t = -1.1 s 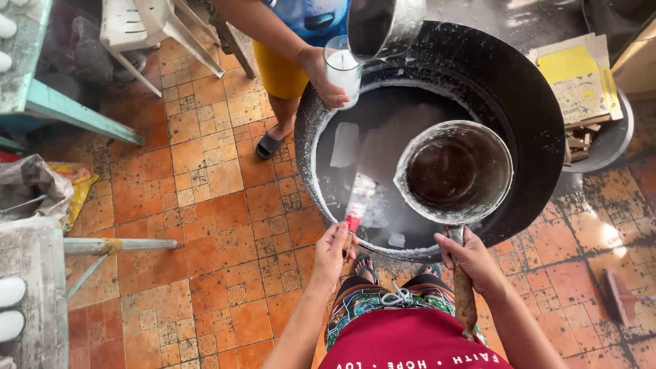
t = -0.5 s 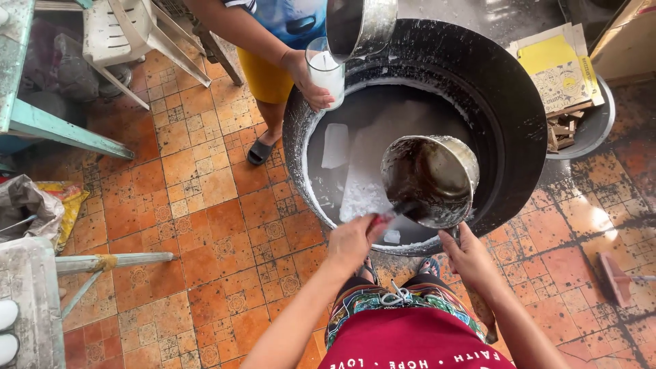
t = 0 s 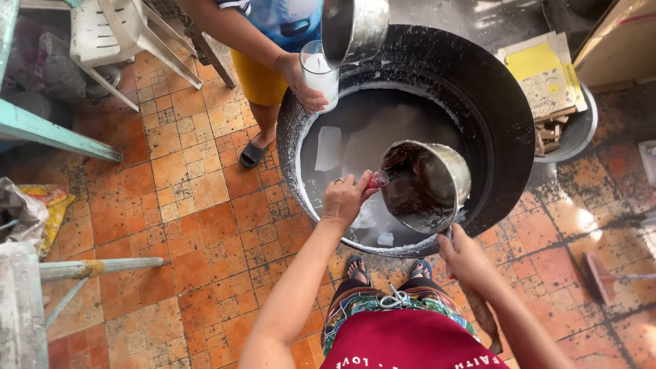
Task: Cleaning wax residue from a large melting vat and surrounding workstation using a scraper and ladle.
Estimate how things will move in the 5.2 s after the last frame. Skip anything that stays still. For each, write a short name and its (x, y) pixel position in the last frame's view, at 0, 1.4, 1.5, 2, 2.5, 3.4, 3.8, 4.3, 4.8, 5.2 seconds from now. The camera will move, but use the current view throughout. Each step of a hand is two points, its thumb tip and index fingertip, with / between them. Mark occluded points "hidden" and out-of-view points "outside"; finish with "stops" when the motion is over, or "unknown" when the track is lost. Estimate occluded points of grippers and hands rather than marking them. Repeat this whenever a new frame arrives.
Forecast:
metal saucepan ladle with wooden handle: (426, 191) (432, 184) (437, 182) (430, 152) (486, 134) (497, 171) (483, 165) (497, 179) (492, 184) (485, 186)
red-handled metal scraper: (379, 179) (352, 172) (361, 181) (332, 195) (356, 247) (350, 273) (383, 271) (364, 220) (343, 162) (336, 173)
left hand: (376, 190)/(368, 174) (358, 183)/(354, 171) (358, 188)/(355, 191) (334, 205)/(333, 210) (355, 249)/(362, 265) (348, 284)/(345, 292) (384, 284)/(373, 280) (323, 228)/(330, 233) (344, 177)/(338, 159) (337, 187)/(328, 169)
right hand: (442, 237)/(450, 228) (446, 221)/(445, 222) (448, 224)/(450, 224) (463, 196)/(466, 180) (511, 184)/(519, 185) (500, 224)/(506, 217) (477, 221)/(483, 222) (483, 226)/(491, 226) (477, 228)/(485, 232) (474, 233)/(480, 236)

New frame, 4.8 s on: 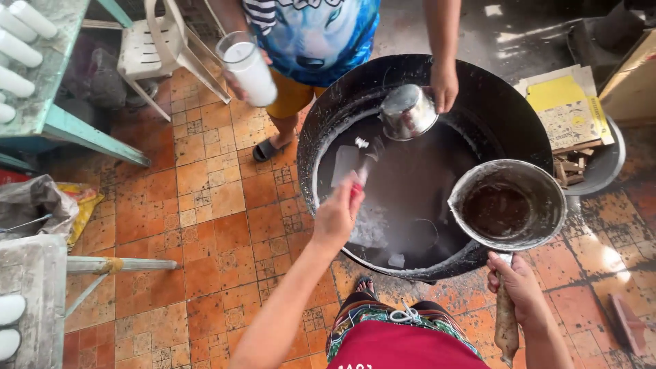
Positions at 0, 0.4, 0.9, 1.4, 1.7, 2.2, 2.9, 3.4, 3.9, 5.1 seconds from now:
metal saucepan ladle with wooden handle: (507, 211) (501, 212) (622, 257) outside outside outside outside outside outside outside
red-handled metal scraper: (360, 179) (353, 190) (428, 190) outside outside outside outside outside outside outside
left hand: (360, 194)/(356, 176) (352, 204)/(345, 186) (420, 210)/(414, 189) (649, 288)/(642, 297) outside outside outside outside outside outside
right hand: (490, 255)/(499, 259) (486, 260)/(493, 263) (574, 303)/(572, 303) outside outside outside outside outside outside outside

